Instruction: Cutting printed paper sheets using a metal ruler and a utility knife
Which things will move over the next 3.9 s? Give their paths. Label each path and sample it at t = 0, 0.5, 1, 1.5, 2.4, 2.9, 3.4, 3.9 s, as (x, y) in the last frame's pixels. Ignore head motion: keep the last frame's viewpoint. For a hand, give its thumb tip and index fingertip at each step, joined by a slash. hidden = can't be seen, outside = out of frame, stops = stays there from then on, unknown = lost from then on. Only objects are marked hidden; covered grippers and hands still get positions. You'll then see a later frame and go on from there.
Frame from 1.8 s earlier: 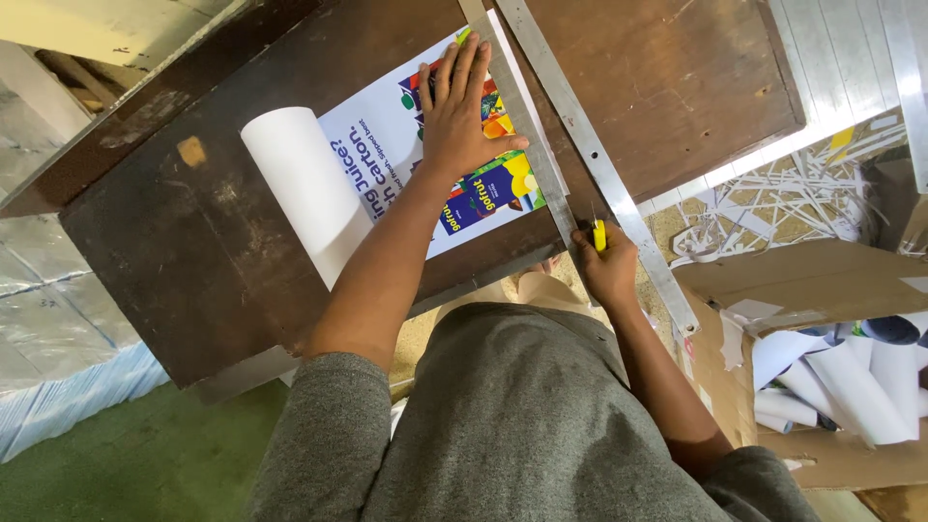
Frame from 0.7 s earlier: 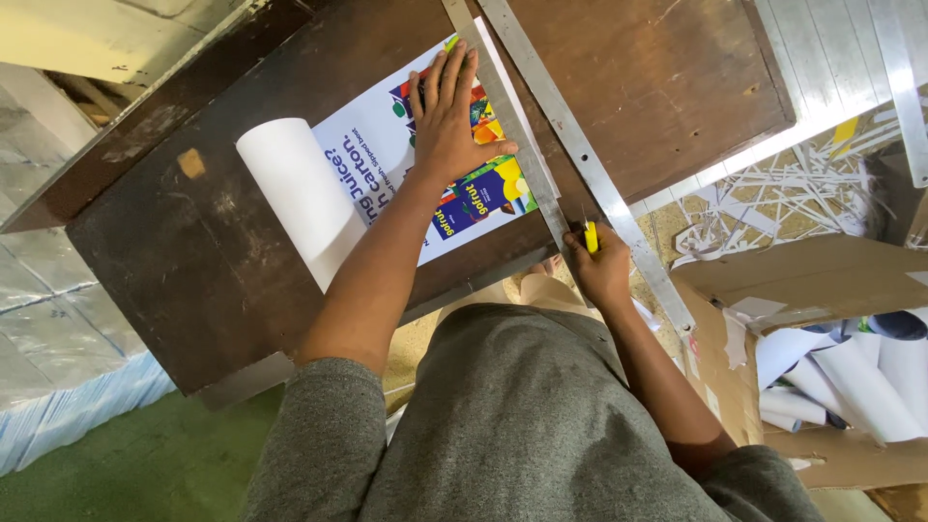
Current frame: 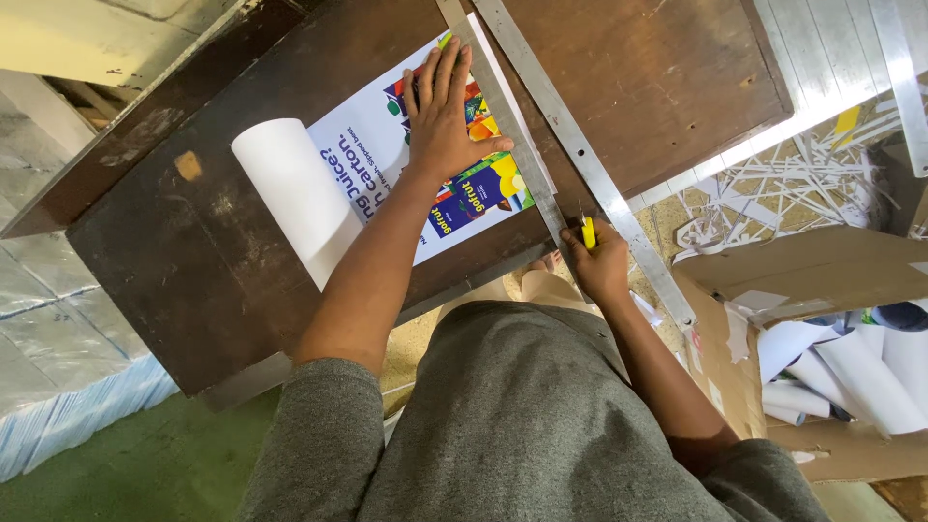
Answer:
yellow utility knife: (587, 232) (589, 231) (587, 216) (515, 42) (493, 24) (507, 63) (535, 135) (566, 214)
short metal ruler: (522, 152) (523, 152) (522, 143) (518, 121) (522, 116) (522, 126) (515, 120) (517, 128)
printed juice poster sheet: (396, 173) (396, 172) (403, 166) (409, 157) (411, 160) (405, 165) (401, 160) (396, 160)
left hand: (518, 144)/(466, 49) (518, 143)/(466, 49) (518, 144)/(467, 43) (516, 126)/(480, 31) (518, 125)/(482, 32) (519, 130)/(476, 29) (517, 132)/(468, 29) (506, 128)/(468, 31)
right hand: (566, 233)/(575, 238) (566, 232)/(574, 238) (574, 218)/(589, 223) (521, 68)/(519, 51) (512, 46)/(490, 9) (518, 81)/(502, 45) (547, 150)/(529, 118) (576, 228)/(558, 195)

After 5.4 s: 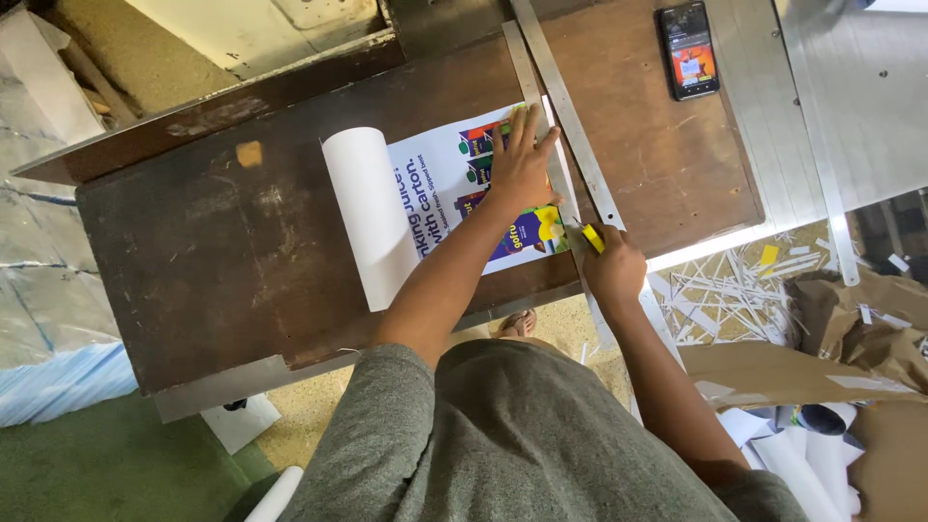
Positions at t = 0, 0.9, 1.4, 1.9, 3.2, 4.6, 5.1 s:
yellow utility knife: (592, 236) (594, 230) (599, 230) (610, 236) (664, 308) (619, 292) (610, 275)
short metal ruler: (560, 186) (560, 192) (563, 196) (568, 196) (567, 199) (573, 208) (565, 181)
long metal ruler with holes: (594, 180) (594, 180) (594, 180) (594, 180) (603, 180) (534, 241) (534, 241)
thin white paper strip: (557, 142) (561, 155) (571, 152) (577, 155) hidden hidden hidden
left hand: (563, 202)/(556, 130) (562, 183)/(573, 171) (589, 216)/(587, 203) (607, 207)/(596, 200) (565, 335)/(570, 318) (492, 232)/(462, 173) (411, 248)/(372, 176)
right hand: (592, 251)/(599, 231) (586, 246)/(594, 238) (587, 246)/(599, 238) (595, 241)/(616, 234) (655, 320)/(667, 311) (599, 298)/(625, 295) (596, 283)/(616, 276)

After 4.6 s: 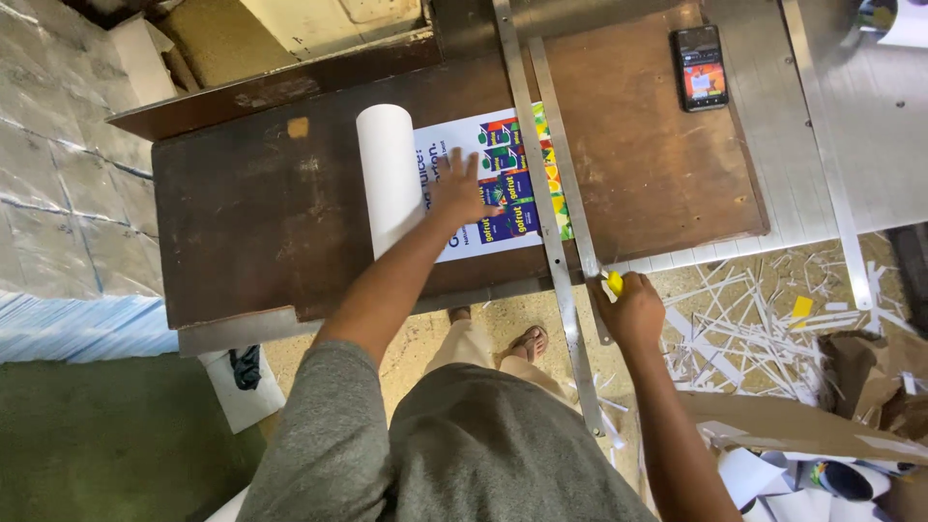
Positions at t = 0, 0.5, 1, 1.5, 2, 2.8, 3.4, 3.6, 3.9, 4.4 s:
yellow utility knife: (613, 283) (607, 267) (472, 323) (388, 318) (407, 315) stops
short metal ruler: (571, 191) (567, 168) (423, 173) (345, 193) (348, 219) (352, 213) stops
printed juice poster sheet: (467, 184) (458, 187) (447, 191) (444, 183) (451, 191) (454, 195) (455, 202) stops
left hand: (496, 212)/(475, 156) (422, 220)/(396, 153) (366, 235)/(351, 157) (360, 205)/(347, 148) (371, 223)/(347, 152) stops
right hand: (594, 287)/(619, 286) (593, 274)/(613, 269) (461, 312)/(471, 320) (386, 316)/(392, 315) (385, 311)/(394, 314) stops

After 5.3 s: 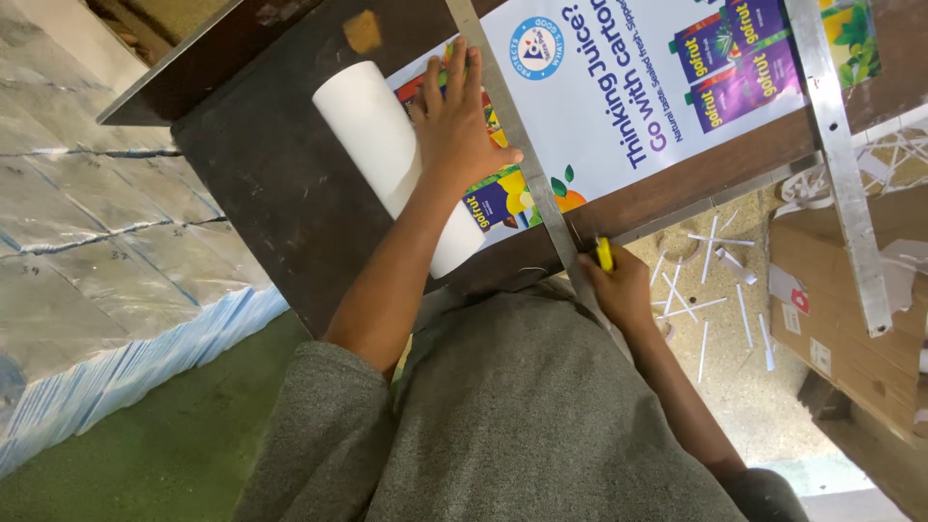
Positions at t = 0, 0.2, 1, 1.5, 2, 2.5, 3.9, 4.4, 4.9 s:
yellow utility knife: (603, 254) (636, 222) (508, 26) (510, 32) (513, 56) (545, 138) (599, 277) (923, 207) (752, 186)
short metal ruler: (529, 160) (526, 164) (506, 147) (508, 145) (511, 149) (510, 149) (530, 124) outside hidden
printed juice poster sheet: (650, 87) (650, 82) (661, 45) (661, 42) (662, 40) (666, 51) (736, 19) stops
curled juice poster piece: hidden hidden hidden hidden hidden hidden (442, 172) (408, 171) (403, 225)
left hand: (523, 152)/(474, 49) (523, 154)/(474, 46) (529, 155)/(480, 40) (529, 153)/(480, 39) (530, 151)/(482, 37) (523, 148)/(478, 38) (524, 162)/(463, 77) (407, 196)/(335, 171) (433, 261)/(339, 252)
right hand: (582, 258)/(594, 269) (622, 232)/(639, 219) (526, 44)/(512, 8) (520, 50)/(511, 18) (523, 77)/(517, 40) (556, 158)/(547, 122) (596, 280)/(611, 266) (891, 217)/outside unknown

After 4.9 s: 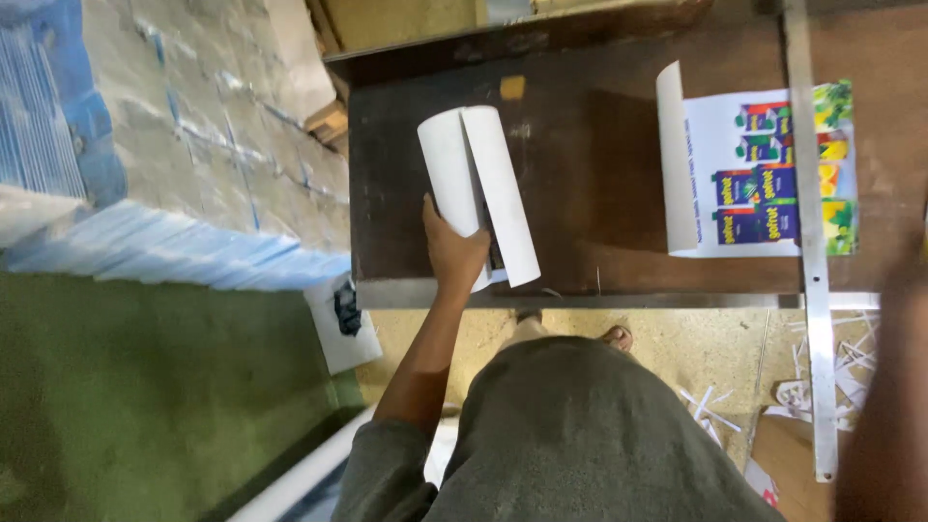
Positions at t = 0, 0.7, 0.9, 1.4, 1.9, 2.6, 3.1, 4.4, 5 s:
yellow utility knife: (738, 302) (574, 207) (615, 209) (728, 299) outside (822, 376) (820, 372) outside outside
long metal ruler with holes: (811, 218) (811, 218) (811, 218) (811, 218) (811, 218) (838, 206) (829, 195) (867, 168) (867, 168)
printed juice poster sheet: (757, 170) (757, 170) (757, 170) (757, 170) (757, 170) (756, 161) (710, 177) outside hidden
curled juice poster piece: (478, 196) (504, 213) (502, 208) (582, 242) outside hidden hidden hidden hidden
left hand: (486, 230)/(424, 195) (446, 237)/(444, 210) (409, 222)/(399, 187) (463, 206)/(467, 181) (652, 234)/(645, 200) (681, 227)/(654, 219) (618, 232)/(618, 215) (919, 466)/(883, 453) outside

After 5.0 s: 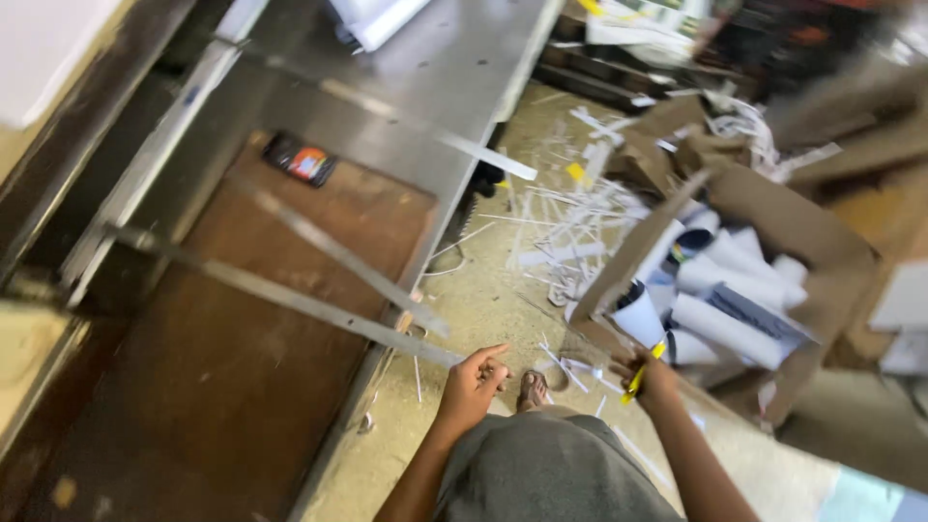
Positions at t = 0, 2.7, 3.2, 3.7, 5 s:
yellow utility knife: (644, 371) hidden hidden (332, 276) (299, 389)
long metal ruler with holes: (290, 297) (259, 277) outside stops
long curled juice poster sheet: hidden hidden hidden (219, 393) (197, 490)
left hand: (503, 367)/(507, 342) (460, 322)/(441, 325) (333, 414)/(315, 409) outside (226, 483)/(183, 481)

